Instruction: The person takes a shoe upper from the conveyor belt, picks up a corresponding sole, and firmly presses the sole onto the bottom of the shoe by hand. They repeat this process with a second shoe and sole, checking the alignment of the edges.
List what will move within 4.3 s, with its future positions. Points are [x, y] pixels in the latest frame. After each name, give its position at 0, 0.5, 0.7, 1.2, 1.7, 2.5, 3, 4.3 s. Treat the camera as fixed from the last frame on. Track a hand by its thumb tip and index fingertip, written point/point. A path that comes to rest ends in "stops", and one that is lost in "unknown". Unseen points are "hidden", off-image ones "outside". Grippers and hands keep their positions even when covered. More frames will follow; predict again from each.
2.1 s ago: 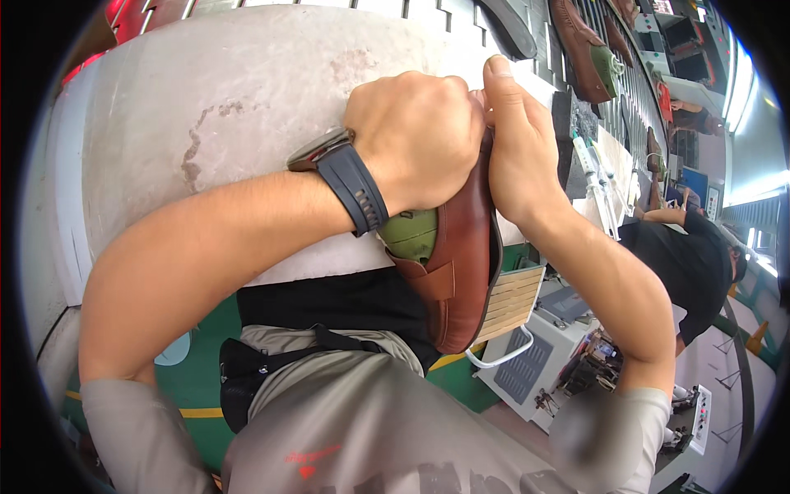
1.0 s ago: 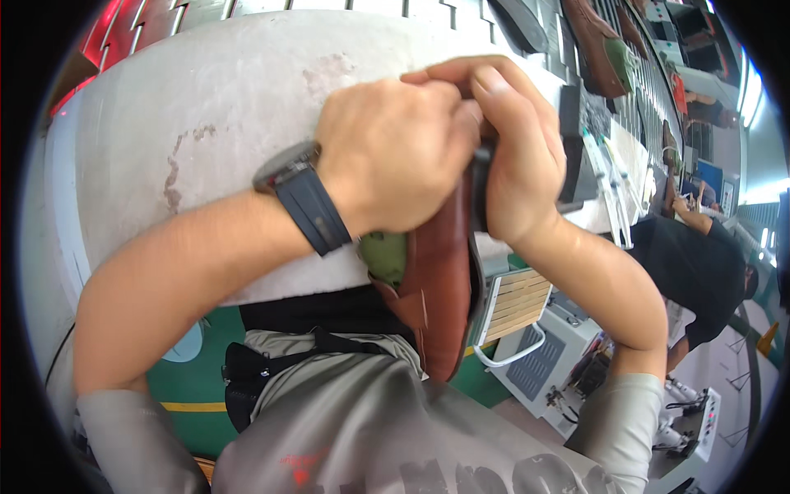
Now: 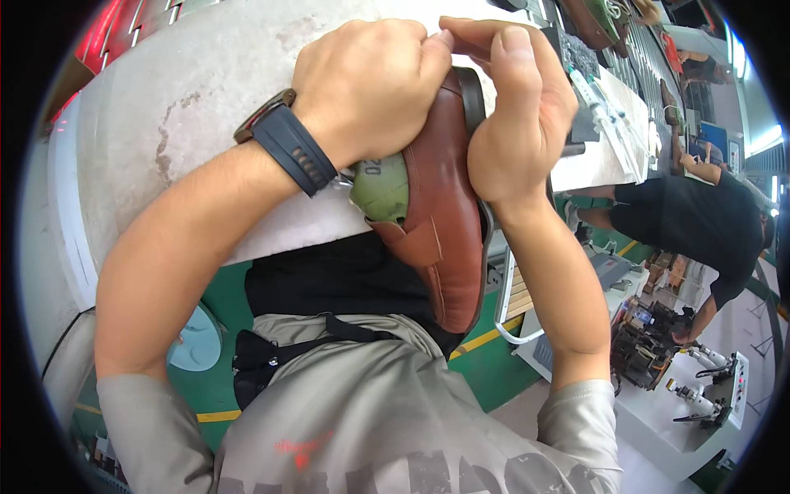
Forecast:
brown leather loafer on green last: [434, 198] [431, 189] [429, 188] [427, 197] [427, 213] [369, 281] [377, 280] [338, 188]
left hand: [441, 44]/[408, 70] [434, 38]/[395, 68] [434, 42]/[393, 72] [440, 46]/[398, 75] [447, 68]/[411, 95] [392, 297]/[365, 214] [390, 330]/[361, 225] [372, 303]/[400, 297]
right hand: [509, 35]/[455, 31] [419, 288]/[490, 211] [423, 289]/[485, 206] [455, 239]/[476, 171] [465, 150]/[491, 185] [418, 254]/[404, 285] [420, 262]/[417, 288] [426, 238]/[424, 274]

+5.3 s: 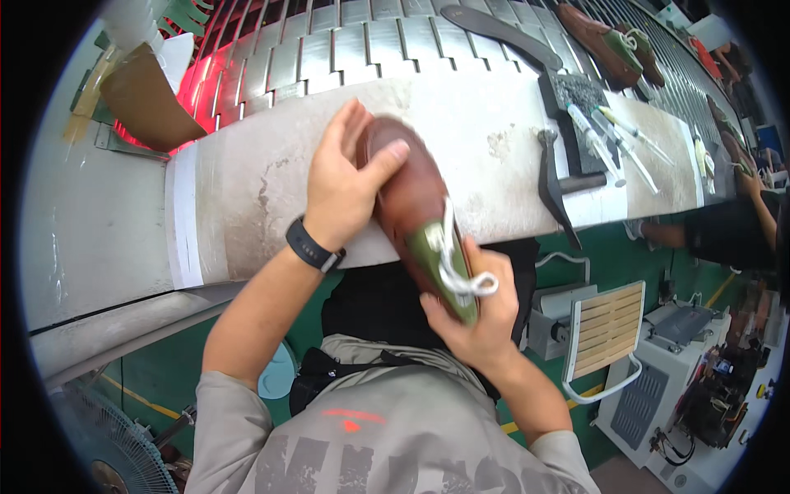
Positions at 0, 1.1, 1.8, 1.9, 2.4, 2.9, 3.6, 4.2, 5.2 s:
brown leather loafer on green last: [420, 216] [433, 248] [425, 283] [418, 293] [401, 300] [391, 310] [401, 300] [399, 10] [403, 20]
dark rubber shoe sole: hidden hidden hidden hidden hidden hidden hidden [657, 73] [619, 39]
left hand: [401, 148]/[359, 103] [437, 207]/[443, 157] [370, 125]/[425, 158] [368, 137]/[421, 156] [361, 217]/[400, 218] [370, 235]/[389, 234] [372, 252]/[395, 235] [383, 256]/[380, 225] [439, 178]/[444, 133]
right hand: [430, 297]/[467, 238] [423, 327]/[447, 282] [450, 385]/[420, 321] [462, 382]/[420, 324] [429, 382]/[413, 330] [409, 394]/[396, 361] [413, 379]/[405, 350] [397, 30]/[421, 35] [640, 96]/[644, 82]

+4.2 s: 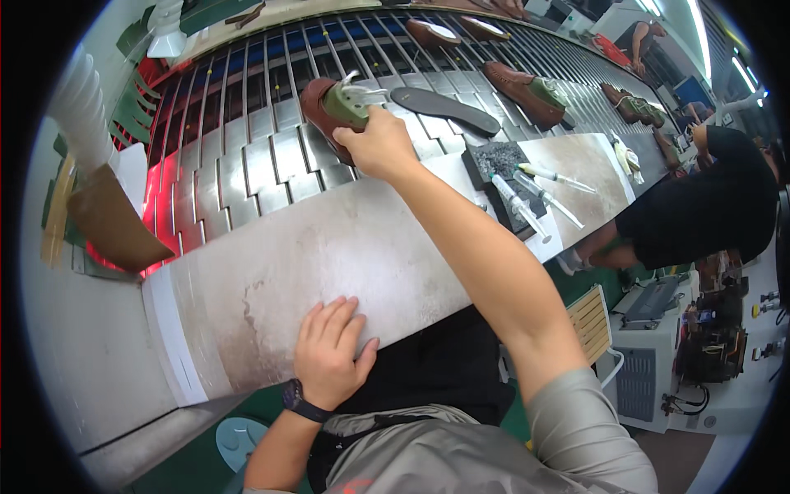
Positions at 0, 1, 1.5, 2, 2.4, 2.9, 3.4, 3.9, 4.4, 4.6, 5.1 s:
brown leather loafer on green last: [484, 28] [484, 28] [484, 28] [475, 30] [507, 17] [391, 358] [355, 365] [281, 349] [269, 388] [229, 396] [249, 401]
dark rubber shoe sole: [565, 120] [528, 79] [533, 25] [480, 21] [530, 30] [457, 319] [411, 338] [415, 317] [381, 377] [331, 370] [322, 391]
left hand: [367, 342]/[359, 318] [397, 266]/[393, 225] [400, 295]/[390, 258] [416, 286]/[403, 261] [412, 264]/[404, 232] [404, 366]/[429, 358] [386, 379]/[412, 366] [302, 360]/[276, 312] [229, 312]/[249, 227] [179, 411]/[285, 281] [340, 481]/[318, 311]
right hand: [338, 136]/[357, 134] [555, 124]/[557, 109] [537, 49]/[542, 51] [486, 52]/[501, 40] [524, 49]/[532, 45] [456, 328]/[432, 312] [412, 276]/[399, 283] [419, 271]/[401, 268] [398, 380]/[365, 366] [356, 394]/[329, 383] [356, 404]/[329, 394]

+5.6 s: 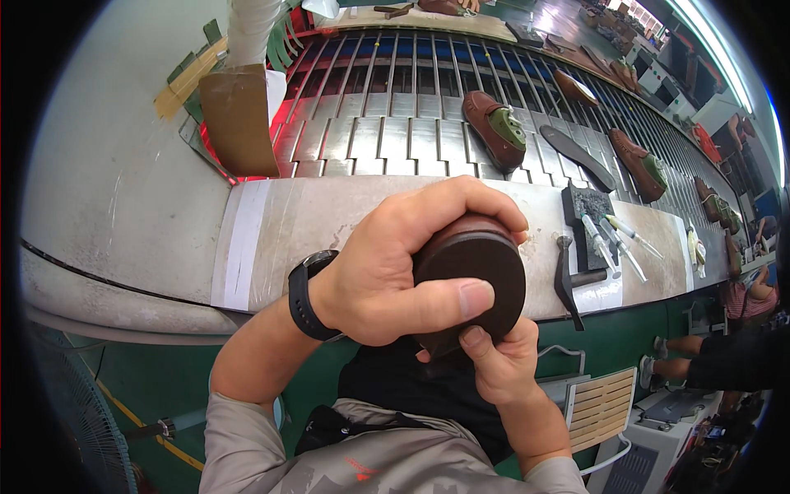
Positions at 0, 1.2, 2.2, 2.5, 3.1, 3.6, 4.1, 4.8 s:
brown leather loafer on green last: [467, 230] [449, 233] [471, 233] [473, 233] [474, 228] [486, 221] [497, 229] [491, 243]
dark rubber shoe sole: [469, 284] [497, 236] [516, 238] [516, 237] [515, 237] [526, 240] [533, 244] [536, 256]
left hand: [478, 310]/[507, 223] [463, 218]/[489, 150] [478, 274]/[498, 164] [481, 266]/[504, 166] [485, 267]/[505, 169] [498, 268]/[507, 181] [513, 273]/[498, 203] [512, 279]/[506, 212]
right hand: [469, 329]/[441, 309] [487, 288]/[473, 266] [505, 274]/[488, 259] [503, 270]/[490, 254] [503, 268]/[488, 259] [499, 280]/[486, 269] [494, 293]/[481, 282] [479, 316]/[481, 301]

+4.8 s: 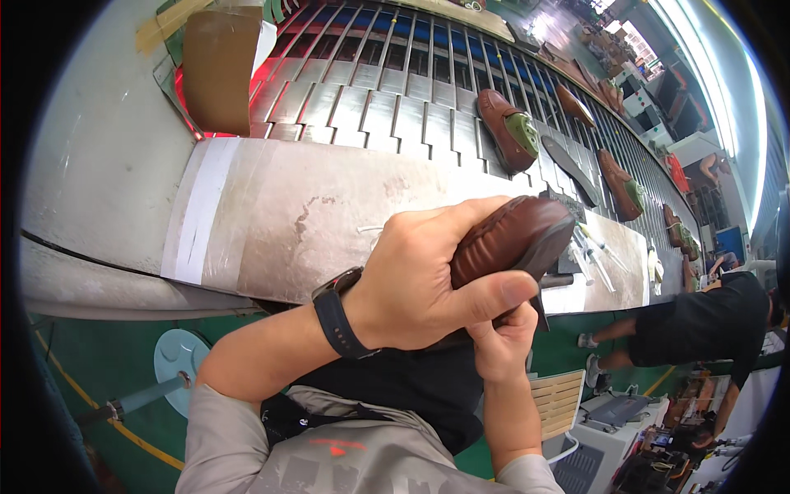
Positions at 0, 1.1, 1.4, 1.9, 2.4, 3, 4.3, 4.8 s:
brown leather loafer on green last: [504, 241] [391, 263] [399, 256] [401, 257] [388, 255] [374, 262] stops
dark rubber shoe sole: [541, 259] [382, 298] [388, 288] [387, 290] [382, 287] [375, 294] [368, 298] [373, 293]
left hand: [529, 282]/[518, 210] [286, 275]/[306, 264] [359, 300]/[347, 291] [353, 299]/[347, 297] [356, 302]/[350, 291] [304, 320]/[311, 284] [351, 320]/[323, 285] [366, 307]/[330, 283]
right hand: [469, 313]/[469, 297] [404, 298]/[426, 295] [414, 292]/[423, 284] [412, 288]/[420, 284] [414, 279]/[436, 271] [390, 289]/[429, 252] [377, 297]/[430, 257] [369, 296]/[434, 251]

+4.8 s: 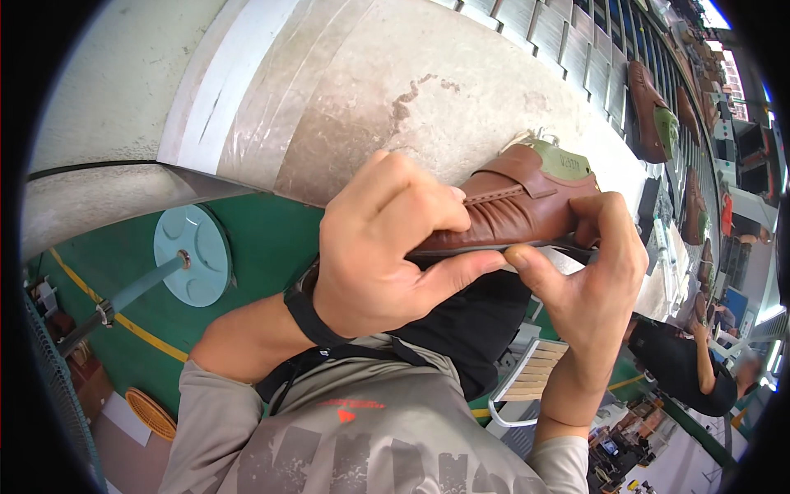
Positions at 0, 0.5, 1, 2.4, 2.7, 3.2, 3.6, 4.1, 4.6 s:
brown leather loafer on green last: [512, 200] [509, 202] [544, 176] [690, 293] [688, 305] [687, 316] [669, 353] [635, 325] [491, 244]
dark rubber shoe sole: [504, 247] [532, 245] [550, 215] [683, 328] [683, 333] [684, 340] [666, 373] [586, 418] [480, 296]
left hand: [485, 262]/[457, 220] [412, 290]/[431, 234] [507, 238]/[472, 190] [638, 373]/[756, 275] [652, 378]/[753, 290] [659, 377]/[755, 298] [654, 409]/[740, 326] [593, 440]/[669, 390] [450, 338]/[441, 256]
right hand: [496, 248]/[581, 216] [479, 252]/[577, 202] [556, 238]/[590, 218] [616, 337]/[699, 264] [604, 331]/[700, 266] [614, 334]/[694, 274] [614, 353]/[682, 300] [525, 388]/[642, 331] [475, 320]/[539, 262]

